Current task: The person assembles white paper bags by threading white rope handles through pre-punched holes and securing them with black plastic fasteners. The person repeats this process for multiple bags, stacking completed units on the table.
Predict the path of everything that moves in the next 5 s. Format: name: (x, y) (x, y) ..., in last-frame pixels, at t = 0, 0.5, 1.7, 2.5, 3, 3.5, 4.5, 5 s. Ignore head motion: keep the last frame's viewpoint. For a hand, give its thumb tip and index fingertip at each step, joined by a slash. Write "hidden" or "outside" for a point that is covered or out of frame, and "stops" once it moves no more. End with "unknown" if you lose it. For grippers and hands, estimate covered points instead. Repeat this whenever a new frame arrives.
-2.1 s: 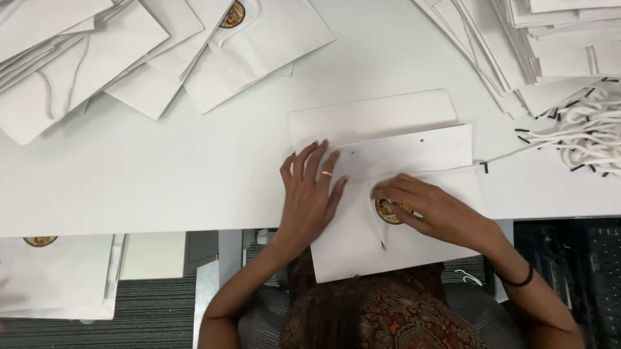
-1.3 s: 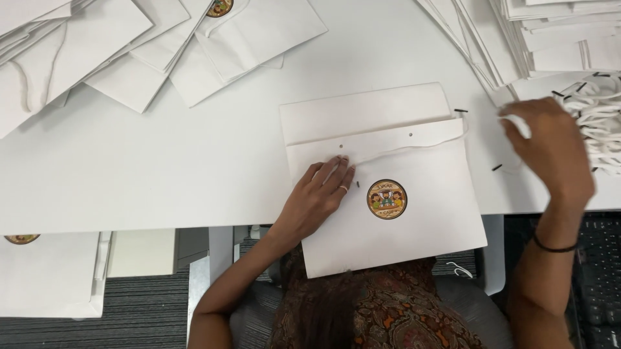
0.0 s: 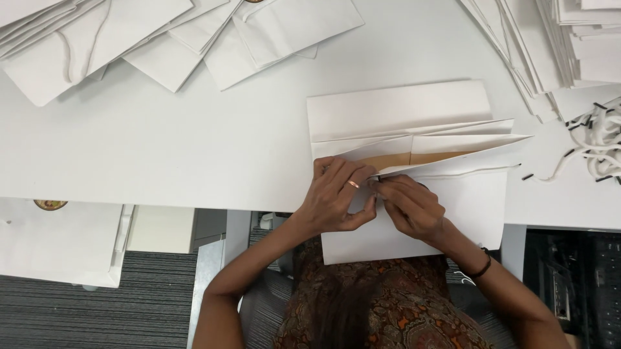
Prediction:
white paper bag with round logo: (408, 170) (408, 167) (409, 165) (406, 180) (406, 182) (402, 187) stops
white rope handle with black tips: (448, 176) (453, 188) (458, 206) (433, 204) (459, 236) (486, 269) (412, 230) (411, 233)
left hand: (373, 198)/(370, 170) (376, 195)/(372, 178) (353, 204)/(370, 180) (374, 180)/(363, 156) (378, 179)/(355, 167) (368, 171)/(350, 165) (372, 198)/(359, 198) (372, 195)/(358, 196)
right hand: (386, 190)/(378, 182) (387, 190)/(400, 173) (390, 187)/(388, 180) (422, 198)/(415, 188) unknown

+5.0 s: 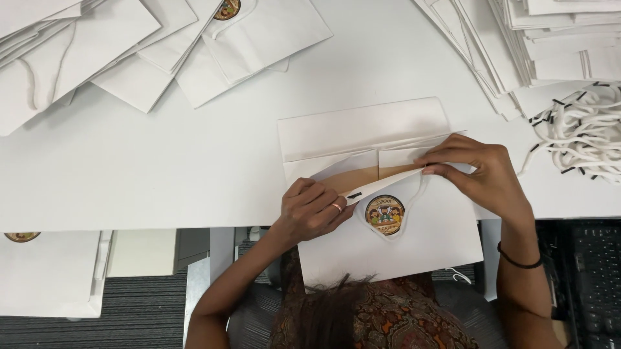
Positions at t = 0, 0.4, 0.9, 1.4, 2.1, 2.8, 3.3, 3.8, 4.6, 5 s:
white paper bag with round logo: (378, 190) (379, 190) (377, 194) (379, 191) (386, 194) (390, 199) (389, 200) (391, 200) stops
white rope handle with black tips: (392, 237) (389, 238) (366, 253) (411, 215) (408, 239) (413, 265) (412, 273) (411, 272) (406, 271) (404, 270)
white rope handle with black tips: (534, 150) (534, 150) (534, 150) (517, 176) (493, 119) (416, 154) (426, 156) (426, 160) (421, 167) (426, 167)
left hand: (352, 203)/(338, 204) (352, 198)/(336, 199) (348, 187)/(331, 186) (348, 183)/(334, 178) (353, 208)/(362, 191) (369, 242)/(363, 236) (369, 241)/(362, 234) (368, 235)/(357, 234) (369, 232)/(359, 233) (367, 228)/(364, 224)
right hand: (427, 173)/(421, 160) (467, 175)/(461, 159) (408, 213)/(417, 215) (508, 185)/(506, 172) (461, 112)/(462, 105) (378, 184)/(355, 165) (363, 184)/(351, 180) (382, 196)/(367, 197) (379, 211)/(367, 196) (381, 202)/(369, 187)

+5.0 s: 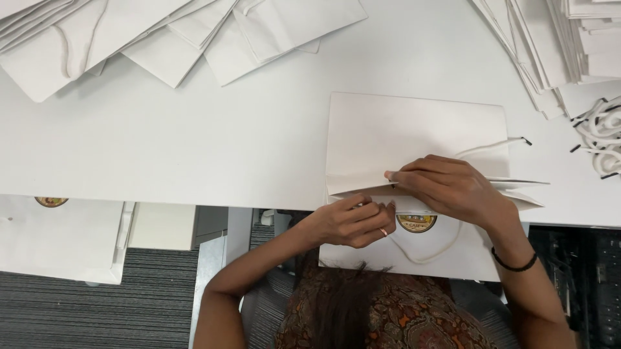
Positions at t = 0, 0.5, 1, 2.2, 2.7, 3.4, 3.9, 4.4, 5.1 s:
white paper bag with round logo: (415, 184) (412, 188) (416, 192) (420, 196) (385, 203) (385, 189) stops
white rope handle with black tips: (423, 262) (419, 263) (418, 266) (425, 269) (383, 252) (380, 271) stops
white rope handle with black tips: (459, 155) (462, 156) (457, 158) (473, 173) (471, 156) (444, 135) (407, 150) (411, 149) (412, 147)
left hand: (386, 217)/(383, 212) (392, 214)/(384, 212) (389, 219)/(379, 216) (390, 218)/(384, 215) (363, 210)/(355, 202) (374, 203)/(409, 191) (381, 222)/(408, 207) (383, 222)/(409, 208) (380, 217)/(409, 202)
right hand: (404, 191)/(393, 175) (402, 198)/(388, 188) (400, 199)/(388, 182) (425, 190)/(430, 185) (575, 144)/(555, 142) (546, 117)/(548, 110) (446, 184)/(439, 177) (445, 185)/(437, 181) (452, 197)/(438, 176)

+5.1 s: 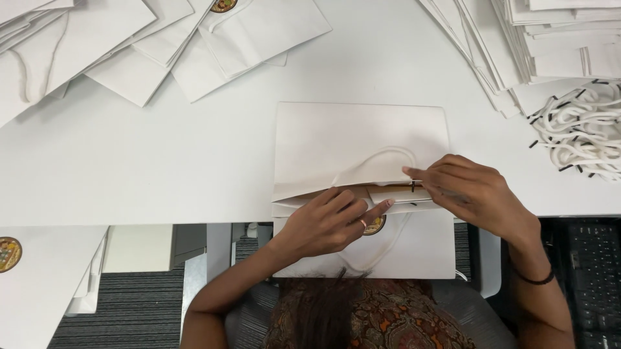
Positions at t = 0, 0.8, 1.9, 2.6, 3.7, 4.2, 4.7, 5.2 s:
white rope handle with black tips: (364, 269) (363, 269) (371, 233) (391, 228) hidden hidden hidden hidden
white rope handle with black tips: (386, 149) (384, 149) (356, 151) (370, 97) hidden hidden hidden hidden
white paper bag with round logo: hidden hidden hidden (524, 4) outside (477, 53) (384, 158) (386, 172)
white rope handle with black tips: hidden hidden hidden hidden hidden hidden (554, 144) (605, 80)
left hand: (362, 219)/(387, 202) (363, 218)/(389, 203) (332, 182)/(345, 178) (296, 164)/(273, 142) (328, 169)/(320, 164) (317, 171)/(309, 174) (324, 161)/(315, 131) (332, 193)/(317, 169)
right hand: (428, 195)/(413, 175) (422, 195)/(416, 188) (547, 150)/(550, 126) (472, 212)/(473, 191) (524, 23)/outside (475, 139)/(443, 139) (537, 157)/(535, 145) (602, 98)/(603, 95)

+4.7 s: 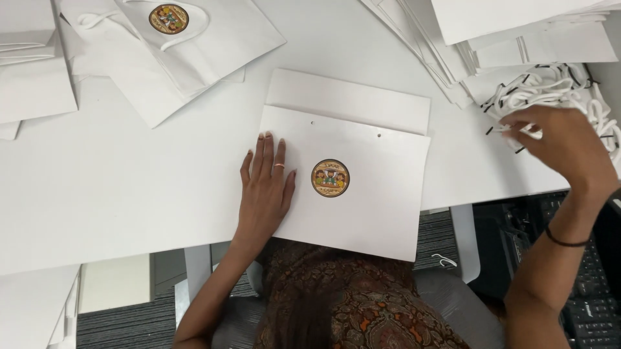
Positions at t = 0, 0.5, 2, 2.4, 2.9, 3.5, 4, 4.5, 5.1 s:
white paper bag with round logo: (344, 165) (348, 179) (322, 195) stops
white rope handle with black tips: (514, 128) (549, 63) (346, 200) (345, 199) (348, 203) stops
left hand: (291, 172)/(279, 142) (303, 203)/(286, 181) (326, 194)/(307, 174) (327, 192)/(307, 175) (321, 191)/(309, 175) (324, 194)/(310, 176) stops
right hand: (499, 143)/(497, 131) (548, 81)/(549, 78) (338, 185)/(337, 173) (337, 184)/(337, 172) (332, 191)/(333, 186) (333, 194)/(336, 190) stops

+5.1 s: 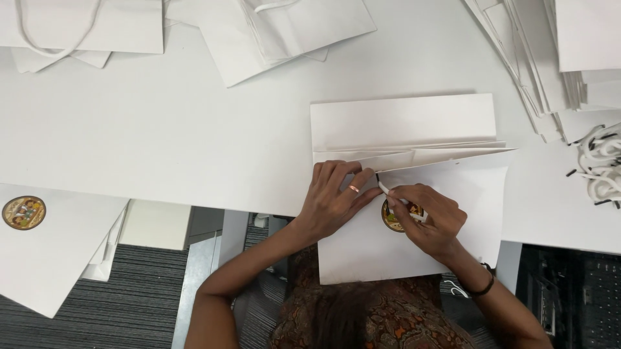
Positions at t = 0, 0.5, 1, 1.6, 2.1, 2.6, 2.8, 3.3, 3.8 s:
white rope handle with black tips: (406, 208) (405, 208) (406, 209) (406, 209) (408, 209) (417, 237) (412, 244) (384, 223) (412, 197)
left hand: (377, 193)/(369, 171) (377, 193)/(369, 171) (376, 193)/(369, 170) (376, 191)/(368, 170) (375, 187)/(369, 177) (379, 217)/(374, 211) (380, 222)/(374, 215) (362, 174)/(365, 160) (349, 172)/(377, 142)
right hand: (389, 197)/(394, 191) (387, 198)/(392, 191) (388, 197)/(393, 191) (388, 196)/(393, 190) (387, 193)/(392, 187) (401, 199)/(402, 189) (396, 209)/(396, 199) (469, 263)/(463, 239) (421, 243)/(414, 217)

